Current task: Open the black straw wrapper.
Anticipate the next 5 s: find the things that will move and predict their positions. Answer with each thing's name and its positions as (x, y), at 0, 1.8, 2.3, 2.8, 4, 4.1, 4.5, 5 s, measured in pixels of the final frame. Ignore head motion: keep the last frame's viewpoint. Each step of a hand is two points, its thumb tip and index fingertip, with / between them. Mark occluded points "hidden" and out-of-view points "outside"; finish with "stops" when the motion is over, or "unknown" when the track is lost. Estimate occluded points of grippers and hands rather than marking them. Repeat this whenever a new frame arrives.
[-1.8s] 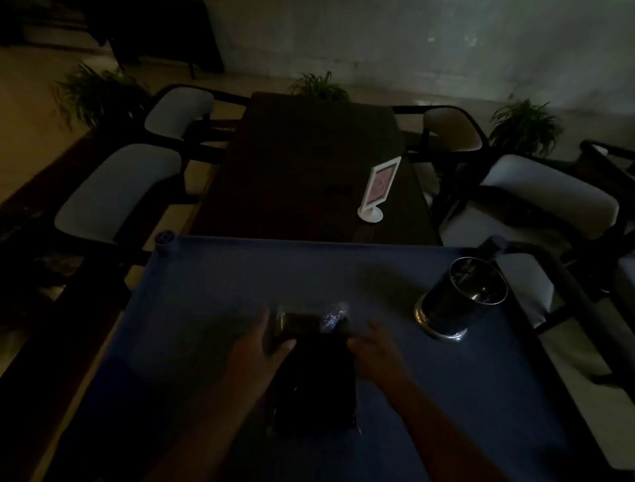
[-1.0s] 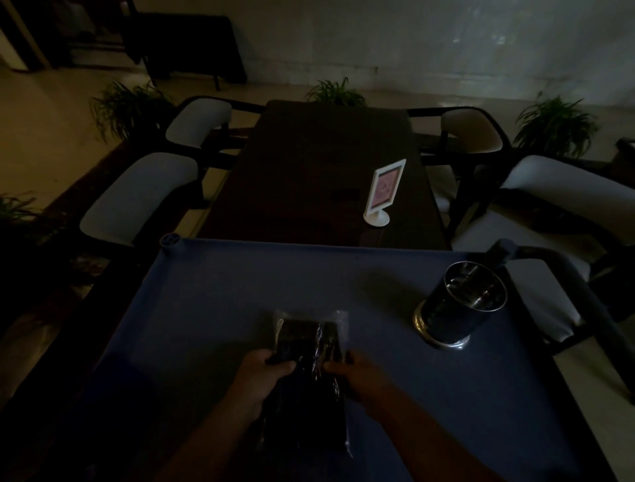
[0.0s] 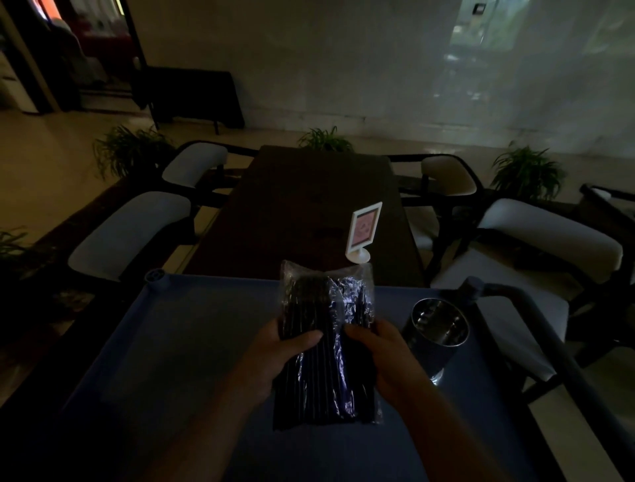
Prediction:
clear plastic wrapper: (326, 346) (311, 350) (315, 359) (326, 379) (327, 373) (328, 373) (328, 364) (329, 360)
bundle of black straws: (326, 353) (308, 355) (312, 366) (325, 385) (326, 381) stops
right hand: (344, 331)/(340, 321) (281, 307)/(304, 287) (293, 307)/(302, 306) (313, 308)/(314, 308) (334, 285)/(328, 287) (336, 282)/(330, 284) (338, 264)/(332, 265) (345, 249)/(338, 253)

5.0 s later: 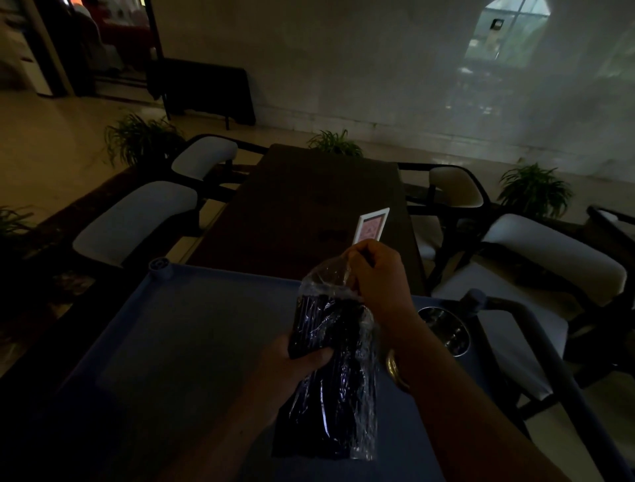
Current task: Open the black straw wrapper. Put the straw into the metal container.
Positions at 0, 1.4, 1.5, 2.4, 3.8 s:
clear plastic wrapper: (330, 360) (340, 366) (340, 365) (338, 346) (350, 322)
bundle of black straws: (327, 378) (334, 393) (335, 393) (333, 386) (346, 356)
left hand: (333, 353)/(328, 338) (338, 368)/(339, 354) (340, 368)/(336, 349) (330, 364)/(327, 344) (338, 336)/(339, 325)
right hand: (352, 251)/(346, 255) (340, 235)/(336, 234) (337, 232)/(334, 231) (333, 190)/(338, 206) (391, 355)/(402, 298)

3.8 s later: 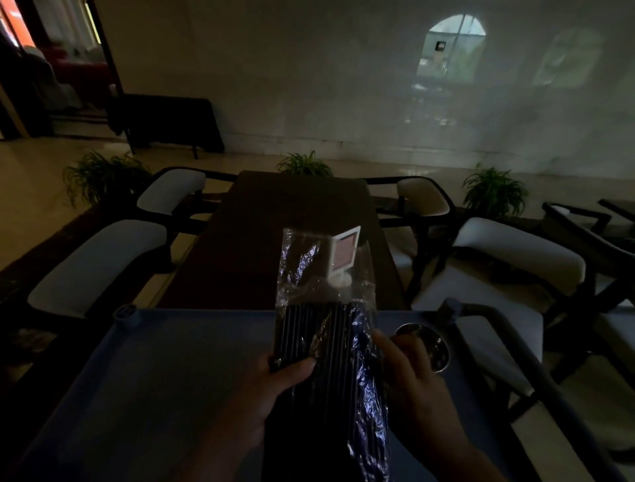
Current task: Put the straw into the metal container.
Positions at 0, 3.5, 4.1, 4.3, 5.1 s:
clear plastic wrapper: (326, 356) (432, 383) (425, 363) (414, 367) (399, 349)
bundle of black straws: (325, 393) (435, 381) (427, 364) (416, 370) (400, 366)
left hand: (315, 372)/(315, 360) (425, 357)/(428, 332) (412, 388)/(400, 325) (411, 397)/(390, 341) (387, 348)/(381, 324)
right hand: (372, 384)/(375, 324) (435, 368)/(426, 338) (417, 380)/(429, 332) (411, 391)/(415, 358) (411, 364)/(420, 337)

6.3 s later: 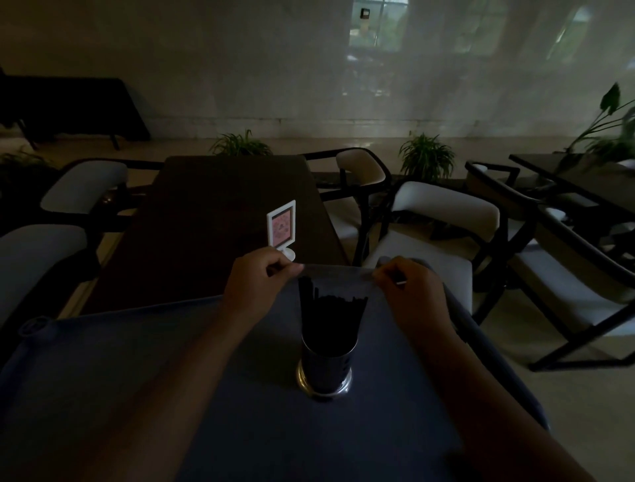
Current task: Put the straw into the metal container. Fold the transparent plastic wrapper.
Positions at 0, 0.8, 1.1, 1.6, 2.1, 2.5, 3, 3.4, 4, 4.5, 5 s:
clear plastic wrapper: (334, 296) (340, 274) (341, 264) (338, 276) (343, 241) (276, 261) (167, 293) (187, 340) (208, 403) (213, 394) (211, 389)
left hand: (297, 266)/(293, 270) (301, 228)/(295, 234) (302, 211)/(295, 218) (301, 241)/(295, 247) (294, 169)/(288, 179) (216, 170)/(216, 181) (101, 265)/(118, 273) (141, 410)/(145, 394) (162, 465)/outside (209, 420)/(219, 385) (222, 440)/(213, 392)
right hand: (377, 271)/(379, 278) (393, 239)/(394, 246) (397, 222)/(402, 231) (388, 246)/(390, 254) (411, 177)/(411, 181) (335, 180)/(337, 187) (224, 259)/(225, 257) (243, 384)/(231, 380) (261, 443)/(253, 448) (229, 413)/(221, 388) (217, 442)/(236, 379)

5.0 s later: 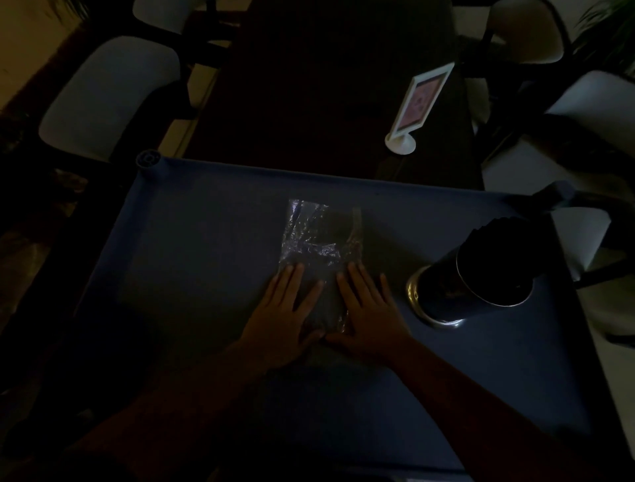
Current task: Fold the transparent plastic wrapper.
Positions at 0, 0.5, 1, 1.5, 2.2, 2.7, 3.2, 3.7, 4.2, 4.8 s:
bundle of black straws: (501, 261) (501, 261) (501, 261) (501, 261) (483, 253) (483, 252) (479, 250) (502, 251) (541, 242) outside
left hand: (325, 327)/(318, 280) (332, 296)/(330, 257) (334, 295)/(326, 260) (435, 245)/(405, 265) (477, 282)/(477, 244) (472, 268)/(481, 224) (466, 271)/(474, 239) (480, 269)/(491, 240) (484, 271)/(479, 226) (457, 196)/(464, 199)
right hand: (322, 330)/(341, 274) (320, 334)/(338, 275) (327, 327)/(340, 274) (451, 295)/(444, 310) (482, 278)/(485, 243) (480, 261)/(483, 238) (482, 259)/(484, 242) (512, 246)/(531, 263) (605, 191)/(579, 195) outside

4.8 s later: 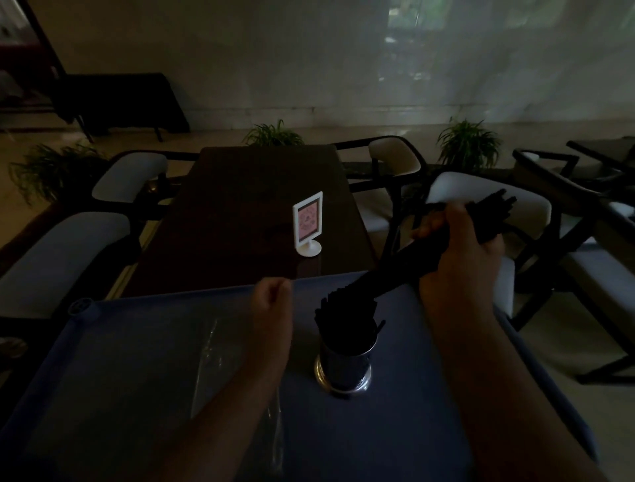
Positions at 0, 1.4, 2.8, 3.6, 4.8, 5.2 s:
bundle of black straws: (422, 256) (325, 335) (332, 321) (332, 320) (343, 325) (350, 315)
left hand: (289, 283)/(295, 283) (347, 324)/(349, 348) (291, 287)/(294, 286) (326, 309)/(300, 278) (341, 346)/(334, 317) (341, 339)/(331, 313)
right hand: (451, 205)/(443, 213) (342, 363)/(325, 383) (362, 339)/(371, 317) (335, 332)/(340, 309) (343, 330)/(344, 317) (356, 301)/(355, 303)

